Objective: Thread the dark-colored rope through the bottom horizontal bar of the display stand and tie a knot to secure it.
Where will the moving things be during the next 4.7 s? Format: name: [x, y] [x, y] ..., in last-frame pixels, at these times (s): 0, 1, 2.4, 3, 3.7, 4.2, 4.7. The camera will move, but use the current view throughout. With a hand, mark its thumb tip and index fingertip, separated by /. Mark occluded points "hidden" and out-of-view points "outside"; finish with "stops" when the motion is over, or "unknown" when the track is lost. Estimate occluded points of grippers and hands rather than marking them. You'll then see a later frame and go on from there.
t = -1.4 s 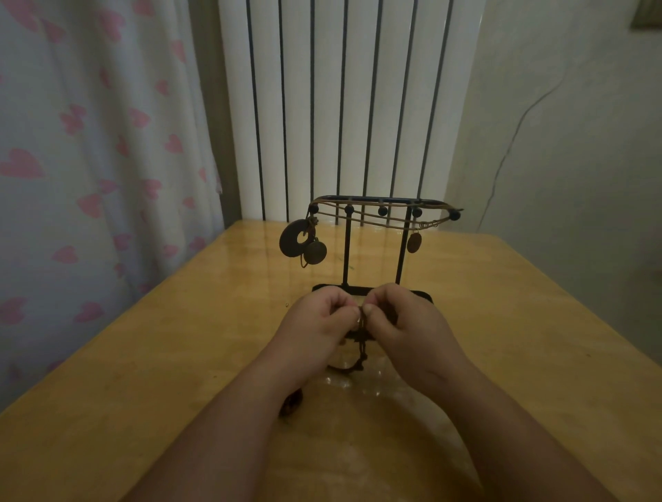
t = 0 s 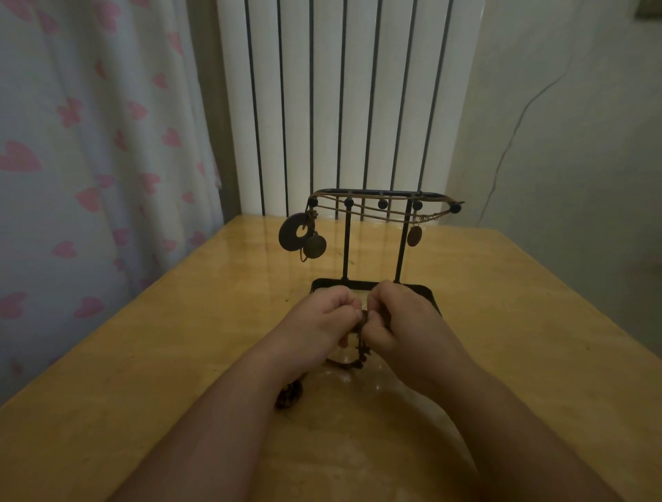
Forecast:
left hand: [359, 308]/[363, 322] [355, 299]/[360, 308] [359, 300]/[366, 309] [355, 309]/[357, 318] [359, 295]/[364, 303] [360, 300]/[365, 306] [354, 299]/[357, 318]
right hand: [359, 310]/[365, 316] [367, 304]/[362, 303] [368, 298]/[365, 306] [357, 313]/[359, 315] [375, 298]/[373, 305] [364, 306]/[364, 309] [366, 303]/[366, 308]

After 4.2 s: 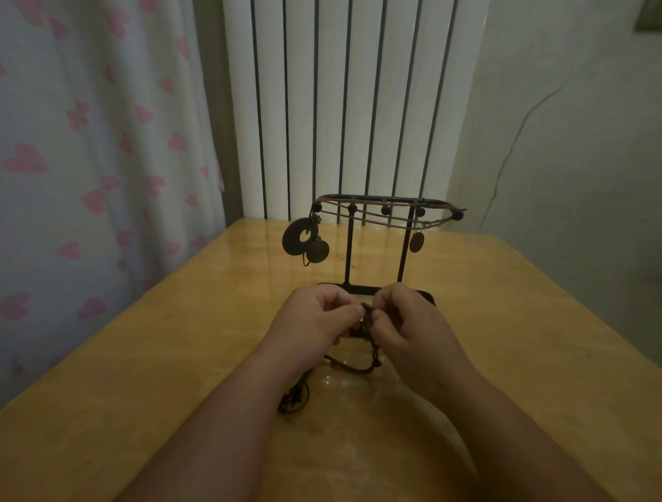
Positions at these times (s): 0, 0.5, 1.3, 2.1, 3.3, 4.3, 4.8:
left hand: [363, 305]/[367, 311] [357, 304]/[360, 323] [352, 307]/[360, 321] [349, 312]/[359, 308] [353, 309]/[355, 293] [348, 303]/[360, 293] [349, 307]/[354, 280]
right hand: [367, 311]/[366, 314] [369, 308]/[369, 312] [380, 298]/[374, 295] [365, 320]/[362, 314] [369, 306]/[364, 317] [374, 308]/[372, 294] [379, 302]/[363, 304]

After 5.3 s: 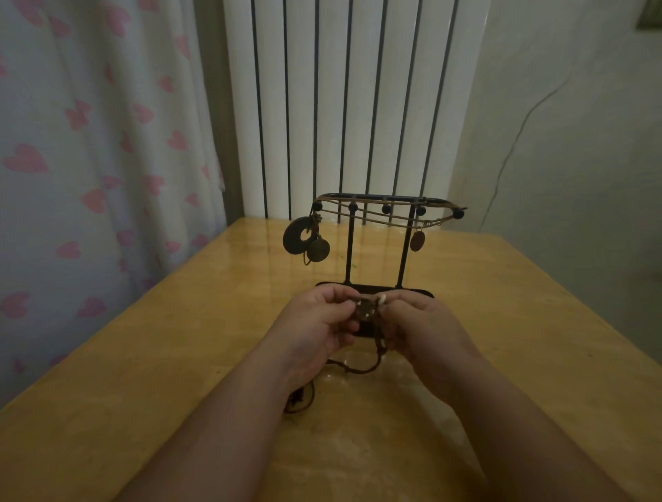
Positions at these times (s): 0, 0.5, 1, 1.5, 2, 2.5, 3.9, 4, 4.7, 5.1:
dark brown cord necklace with charms: [379, 348] [371, 346] [374, 347] [374, 348] [376, 347] [374, 349] [377, 353] [380, 356] [393, 383] [393, 380]
left hand: [351, 308]/[365, 300] [347, 298]/[360, 286] [350, 302]/[365, 300] [351, 303]/[372, 296] [353, 304]/[372, 300] [364, 315]/[374, 292] [351, 292]/[363, 274] [342, 286]/[356, 274] [355, 299]/[349, 313] [319, 303]/[342, 281]
right hand: [378, 308]/[363, 306] [373, 311]/[365, 303] [372, 305]/[367, 298] [371, 317]/[364, 312] [380, 301]/[367, 300] [385, 303]/[371, 300] [359, 329]/[357, 310] [364, 327]/[356, 322] [421, 308]/[416, 318] [439, 291]/[432, 296]

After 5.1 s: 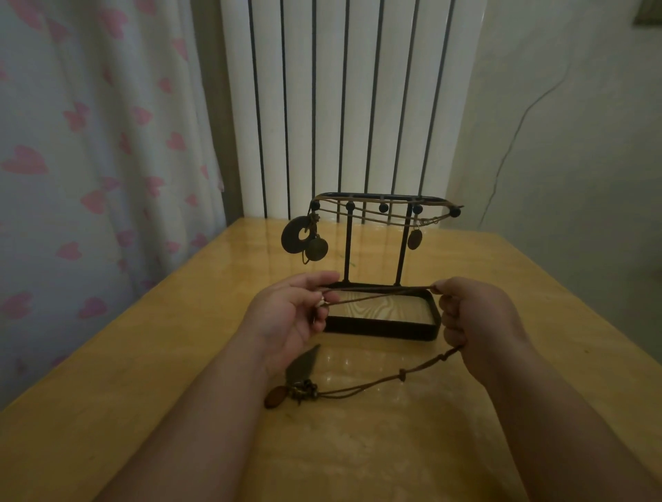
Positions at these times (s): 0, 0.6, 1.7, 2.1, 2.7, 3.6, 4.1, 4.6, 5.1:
dark brown cord necklace with charms: [391, 378] [387, 394] [385, 395] [383, 394] [382, 394] [380, 395] [378, 396] [374, 396] [370, 396]
left hand: [317, 302]/[340, 280] [376, 309]/[393, 299] [366, 307]/[375, 325] [359, 306]/[369, 327] [360, 301]/[369, 293] [365, 306]/[367, 307] [364, 315]/[366, 317] [358, 313]/[360, 320] [358, 316]/[360, 323]
right hand: [436, 289]/[429, 294] [393, 309]/[376, 302] [372, 313]/[370, 316] [364, 317]/[364, 316] [364, 310]/[367, 311] [364, 312]/[367, 312] [361, 319]/[366, 319] [358, 321]/[362, 322] [356, 323]/[363, 324]

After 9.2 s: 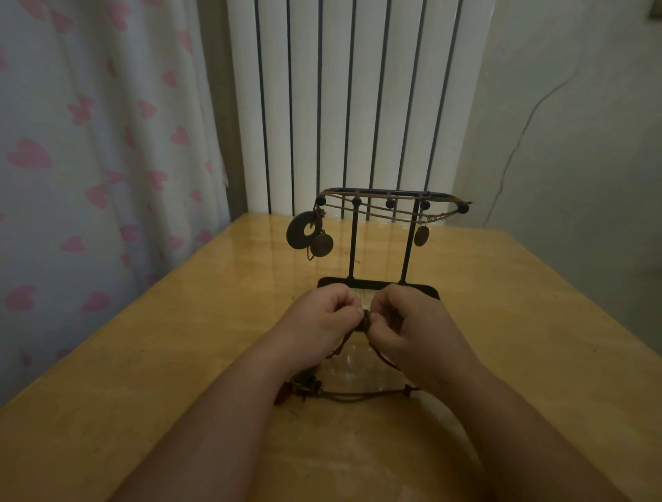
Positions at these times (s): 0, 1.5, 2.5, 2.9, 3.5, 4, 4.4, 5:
left hand: [361, 305]/[365, 316] [358, 297]/[363, 310] [362, 302]/[363, 316] [355, 288]/[363, 302] [363, 303]/[363, 315] [357, 287]/[364, 302] [355, 288]/[365, 300] [361, 302]/[365, 321]
right hand: [364, 315]/[367, 318] [368, 307]/[366, 310] [362, 316]/[366, 321] [365, 304]/[363, 307] [364, 314]/[358, 314] [369, 296]/[365, 299] [370, 303]/[365, 293] [365, 310]/[360, 310]

